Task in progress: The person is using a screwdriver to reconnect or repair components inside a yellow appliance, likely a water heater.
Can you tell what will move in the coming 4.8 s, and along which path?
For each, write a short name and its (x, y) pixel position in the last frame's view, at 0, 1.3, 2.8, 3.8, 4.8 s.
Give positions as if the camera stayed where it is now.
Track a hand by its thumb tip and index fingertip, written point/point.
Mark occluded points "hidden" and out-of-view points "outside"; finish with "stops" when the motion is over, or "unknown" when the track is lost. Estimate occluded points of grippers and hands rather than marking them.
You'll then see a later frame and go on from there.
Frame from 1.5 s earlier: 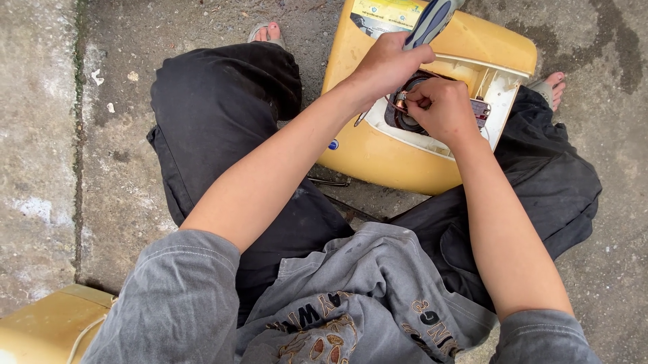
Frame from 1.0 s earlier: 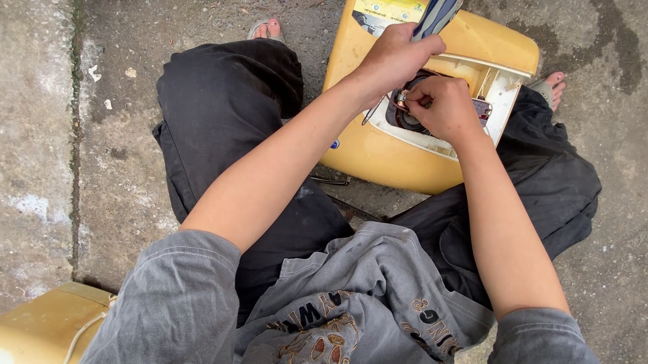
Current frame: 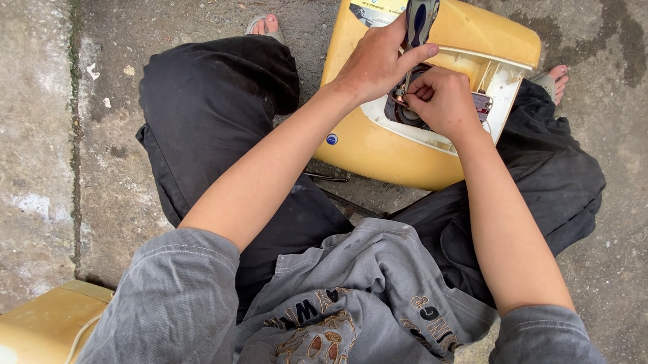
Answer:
gray and blue screwdriver: (417, 34) (416, 41) (406, 51) (408, 60) (382, 26)
thin brown wire with terminal: (392, 100) (393, 101) (399, 105) (405, 104) (384, 82)
left hand: (431, 50)/(420, 31) (424, 63)/(417, 44) (421, 78)/(422, 75) (423, 78)/(410, 86) (386, 50)/(389, 54)
right hand: (412, 99)/(412, 95) (410, 102)/(408, 90) (417, 83)/(422, 63) (424, 78)/(421, 78) (434, 75)/(427, 70)

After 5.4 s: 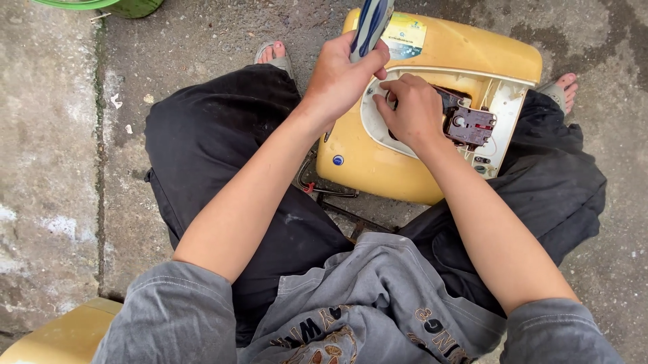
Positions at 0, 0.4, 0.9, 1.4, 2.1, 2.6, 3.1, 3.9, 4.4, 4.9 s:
gray and blue screwdriver: (369, 32) (376, 37) (393, 57) (393, 59) (387, 49) (383, 44) (388, 54) (396, 62) (386, 63) (389, 67)
left hand: (383, 54)/(386, 56) (385, 60)/(387, 64) (403, 75)/(397, 86) (398, 81)/(400, 79) (397, 71)/(401, 71) (393, 64)/(396, 67) (397, 80)/(397, 92) (401, 87)/(393, 99) (403, 84)/(399, 101) (408, 81)/(406, 84)
right hand: (380, 101)/(385, 92) (373, 95)/(380, 96) (412, 75)/(404, 74) (413, 81)/(409, 82) (412, 89)/(408, 92) (399, 118)/(402, 107) (403, 108)/(404, 99) (408, 91)/(411, 82) (407, 89)/(405, 81) (417, 89)/(416, 73)

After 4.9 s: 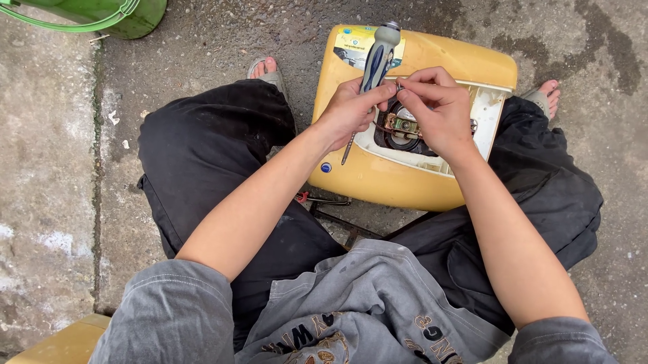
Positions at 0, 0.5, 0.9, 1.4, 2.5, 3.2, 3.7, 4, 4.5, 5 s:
gray and blue screwdriver: (374, 76) (380, 81) (391, 89) (396, 97) (395, 91) (406, 56) (400, 58) (400, 69) (406, 68) (409, 70)
left hand: (392, 88)/(391, 90) (394, 93)/(394, 100) (395, 109)/(382, 114) (388, 115)/(381, 108) (379, 112)/(377, 102) (412, 80)/(416, 83) (416, 81)/(416, 75) (410, 95)/(408, 87) (411, 85)/(401, 80) (408, 90)/(405, 86)
right hand: (402, 95)/(400, 80) (402, 104)/(399, 93) (396, 113)/(394, 105) (398, 121)/(395, 115) (391, 120)/(390, 115) (402, 124)/(397, 115) (404, 128)/(397, 122) (406, 111)/(412, 97) (402, 99)/(416, 86) (405, 104)/(415, 90)

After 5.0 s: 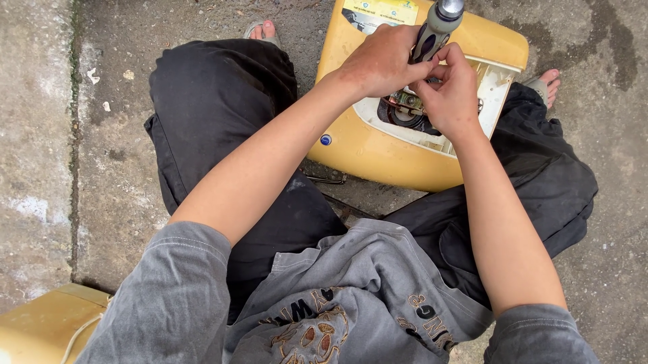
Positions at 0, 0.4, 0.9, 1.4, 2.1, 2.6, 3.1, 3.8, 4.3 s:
gray and blue screwdriver: (427, 45) (426, 45) (427, 47) (424, 48) (425, 71) (440, 80) (443, 74) (459, 70) (456, 78)
left hand: (425, 67)/(420, 63) (421, 68)/(414, 63) (420, 70)/(415, 63) (419, 69)/(412, 64) (408, 96)/(419, 86) (413, 98)/(427, 98) (422, 87)/(432, 77) (447, 113)/(471, 68) (448, 103)/(471, 65)
right hand: (417, 83)/(431, 68) (407, 100)/(411, 79) (405, 96)/(411, 84) (405, 97)/(409, 85) (419, 99)/(417, 88) (455, 98)/(454, 69) (453, 90)/(460, 53) (453, 84)/(479, 75) (461, 95)/(478, 63)

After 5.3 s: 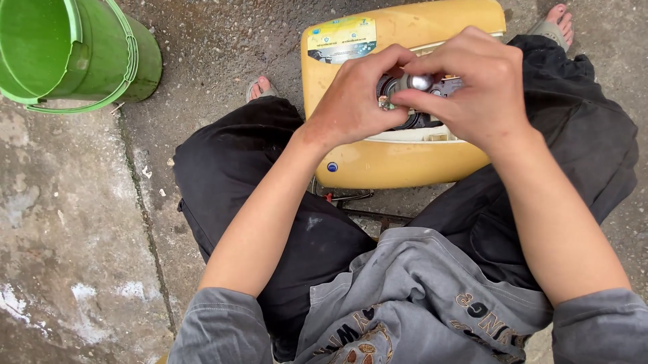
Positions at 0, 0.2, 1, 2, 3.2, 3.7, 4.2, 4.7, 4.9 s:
gray and blue screwdriver: (412, 84) (410, 79) (412, 73) (412, 85) (402, 84) (397, 86) (387, 92) (387, 86) (376, 74)
left hand: (407, 112)/(413, 74) (407, 101)/(413, 72) (410, 115)/(405, 70) (409, 112)/(405, 82) (392, 105)/(387, 88) (392, 123)/(383, 98) (389, 108)/(377, 98) (395, 103)/(384, 88) (388, 89)/(378, 82)
right hand: (400, 92)/(415, 72) (384, 81)/(429, 73) (390, 76)/(437, 71) (382, 86)/(431, 78) (387, 87)/(406, 63) (385, 100)/(410, 75) (386, 109)/(376, 73) (388, 108)/(390, 55) (402, 101)/(383, 70)

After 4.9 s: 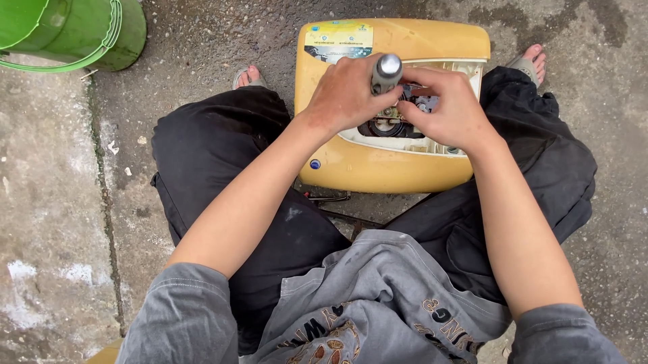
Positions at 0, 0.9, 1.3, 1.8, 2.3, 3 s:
gray and blue screwdriver: (385, 77) (395, 87) (393, 96) (325, 71) (158, 96) (227, 166)
left hand: (395, 93)/(385, 84) (392, 110)/(382, 107) (397, 113)/(385, 110) (353, 83)/(360, 79) (120, 84)/(149, 71) (196, 159)/(231, 150)
right hand: (406, 106)/(392, 73) (371, 122)/(363, 109) (365, 119)/(362, 104) (489, 123)/(491, 109) (464, 198)/(464, 194) (434, 183)/(436, 177)

